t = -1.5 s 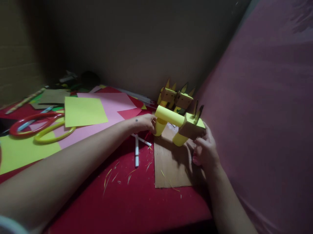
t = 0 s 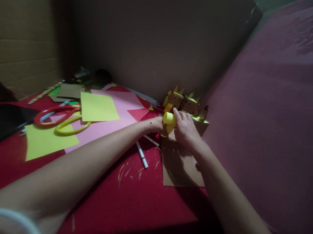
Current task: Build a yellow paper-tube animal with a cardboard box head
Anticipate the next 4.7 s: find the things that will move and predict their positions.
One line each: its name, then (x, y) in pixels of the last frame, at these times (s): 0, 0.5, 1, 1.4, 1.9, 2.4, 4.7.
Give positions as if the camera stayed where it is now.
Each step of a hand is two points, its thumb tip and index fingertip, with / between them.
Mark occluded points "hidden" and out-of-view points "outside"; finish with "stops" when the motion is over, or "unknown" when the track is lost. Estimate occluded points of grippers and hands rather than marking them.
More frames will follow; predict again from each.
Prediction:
yellow paper-tube animal with cardboard box head: (192, 120) (179, 121) (180, 125) (177, 129) (196, 119) (203, 111) (170, 108)
short yellow paper tube: (166, 130) (168, 129) (168, 129) (168, 129) (168, 129) (168, 129) (185, 132)
right hand: (176, 127)/(172, 108) (180, 127)/(177, 113) (182, 130)/(187, 114) (184, 132)/(181, 122) (192, 127)/(192, 121) (191, 127)/(191, 118) (180, 132)/(178, 127)

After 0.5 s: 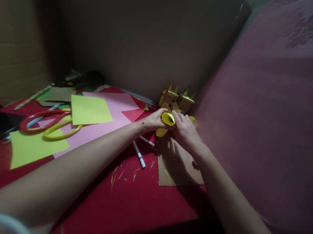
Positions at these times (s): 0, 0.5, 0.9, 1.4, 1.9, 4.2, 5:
yellow paper-tube animal with cardboard box head: (174, 120) (175, 124) (173, 128) (191, 117) (196, 109) (162, 107) (166, 107)
short yellow paper tube: (161, 132) (161, 132) (161, 132) (161, 132) (161, 132) (178, 131) (178, 133)
left hand: (174, 129)/(172, 113) (173, 130)/(169, 112) (167, 133)/(171, 117) (169, 121)/(171, 109) (187, 116)/(183, 105) (163, 101)/(162, 101) (161, 112)/(159, 107)
right hand: (175, 126)/(172, 111) (178, 129)/(183, 113) (180, 131)/(177, 120) (187, 126)/(187, 119) (184, 125)/(184, 116) (173, 131)/(171, 126) (173, 132)/(170, 125)

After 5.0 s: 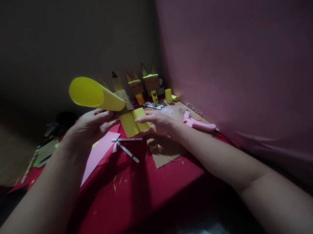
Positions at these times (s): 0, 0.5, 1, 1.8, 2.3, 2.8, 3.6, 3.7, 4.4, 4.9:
yellow paper-tube animal with cardboard box head: (119, 103) (119, 103) (112, 97) (116, 101) (117, 102) (117, 102) (108, 99) (109, 99) (110, 99) (123, 102)
short yellow paper tube: (141, 120) (141, 120) (149, 108) (140, 119) (139, 119) (152, 117) (152, 111) (152, 112) (153, 117) hidden
left hand: (115, 113)/(116, 107) (114, 112)/(113, 109) (113, 107)/(111, 102) (119, 109)/(105, 98) (120, 110)/(106, 98) (118, 110)/(101, 95) (106, 107)/(100, 95) (105, 105)/(101, 95) (114, 108)/(99, 95) (131, 111)/(106, 96)
right hand: (134, 122)/(134, 117) (134, 122)/(135, 116) (142, 113)/(144, 107) (134, 124)/(132, 114) (134, 124)/(131, 112) (144, 116)/(151, 105) (148, 115)/(154, 103) (149, 118)/(153, 103) (155, 115)/(155, 96) (128, 111)/(141, 99)

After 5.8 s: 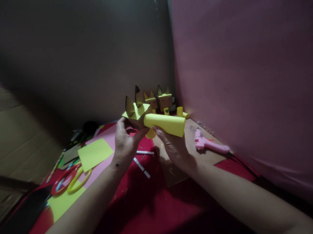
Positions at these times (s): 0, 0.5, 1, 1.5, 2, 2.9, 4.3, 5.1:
yellow paper-tube animal with cardboard box head: (147, 120) (139, 117) (143, 120) (144, 121) (144, 121) (141, 118) (180, 97) (165, 118)
left hand: (149, 128)/(135, 119) (142, 124)/(126, 117) (145, 126)/(127, 114) (145, 127)/(128, 113) (145, 127)/(129, 113) (137, 126)/(139, 120) (168, 137)/(157, 122) unknown
right hand: (153, 128)/(159, 118) (162, 135)/(164, 103) (158, 131)/(156, 123) (158, 132)/(155, 122) (158, 131)/(155, 122) (159, 117)/(153, 126) (182, 105)/(184, 102) (167, 120)/(175, 114)

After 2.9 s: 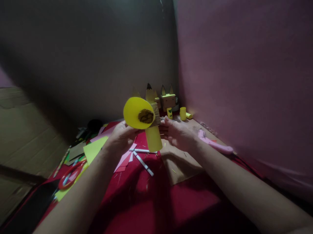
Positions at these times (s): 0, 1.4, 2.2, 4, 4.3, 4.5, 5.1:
yellow paper-tube animal with cardboard box head: (147, 116) (184, 97) (169, 118) stops
short yellow paper tube: (172, 137) (172, 137) hidden hidden (153, 118) stops
left hand: (143, 124)/(144, 119) (171, 136)/(160, 122) unknown
right hand: (165, 117)/(158, 125) (187, 105)/(188, 102) (170, 120)/(178, 114) (171, 124)/(182, 114) (171, 124)/(182, 114) (171, 124)/(183, 114) (173, 124)/(184, 112)

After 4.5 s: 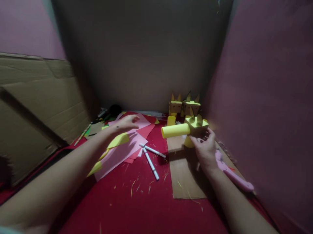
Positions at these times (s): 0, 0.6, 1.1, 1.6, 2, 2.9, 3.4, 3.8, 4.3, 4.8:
small yellow paper sheet: (117, 138) (117, 138) (115, 135) (113, 133) (128, 145) (149, 151) (148, 153) (148, 154) (148, 156) (146, 162)
left hand: (138, 127)/(140, 120) (117, 145)/(120, 140) (113, 147)/(120, 140) (108, 138)/(115, 133) (124, 148)/(130, 149) (134, 161)/(144, 153) (131, 159)/(144, 154) (134, 158)/(144, 154) (136, 159)/(143, 156) (138, 163)/(141, 157)
right hand: (190, 134)/(204, 127) (191, 135)/(206, 126) (197, 136)/(216, 123) unknown

